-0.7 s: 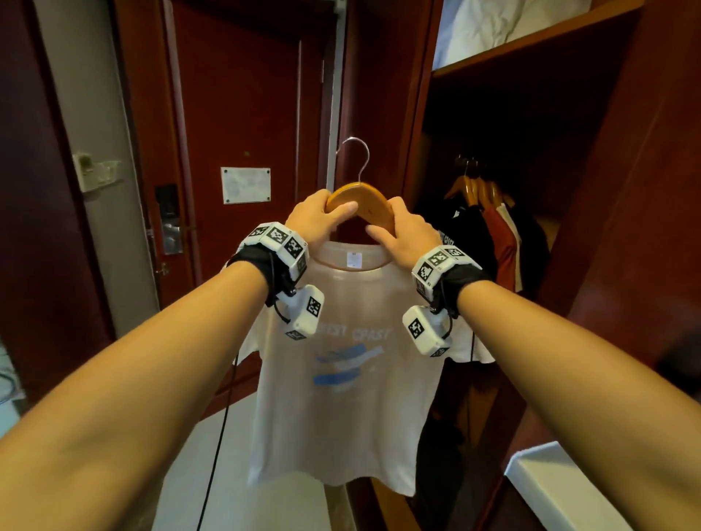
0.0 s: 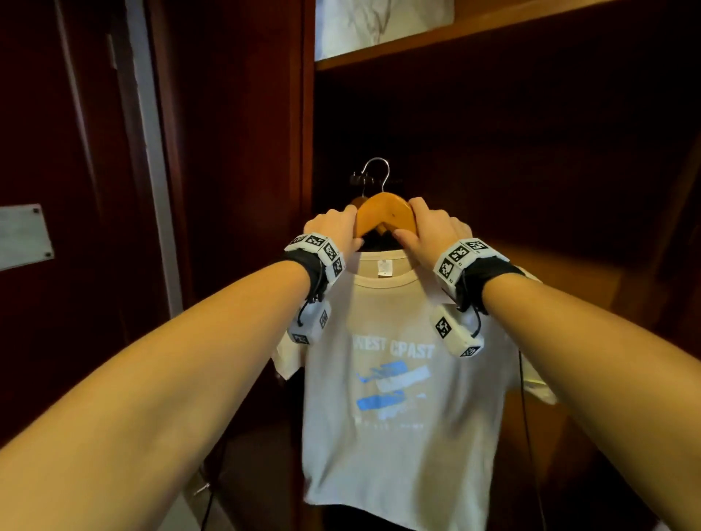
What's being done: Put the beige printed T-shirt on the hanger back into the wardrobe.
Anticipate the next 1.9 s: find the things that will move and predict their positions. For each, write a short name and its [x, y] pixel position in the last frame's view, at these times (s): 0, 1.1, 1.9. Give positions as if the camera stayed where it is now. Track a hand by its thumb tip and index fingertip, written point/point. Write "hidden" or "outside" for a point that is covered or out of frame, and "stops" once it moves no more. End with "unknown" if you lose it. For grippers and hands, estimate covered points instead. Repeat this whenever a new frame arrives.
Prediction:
beige printed T-shirt on wooden hanger: [394, 378] [399, 292] [383, 295]
left hand: [362, 236]/[349, 220] [376, 204]/[367, 198] [350, 217]/[343, 204]
right hand: [398, 228]/[411, 210] [394, 188]/[403, 176] [368, 208]/[377, 195]

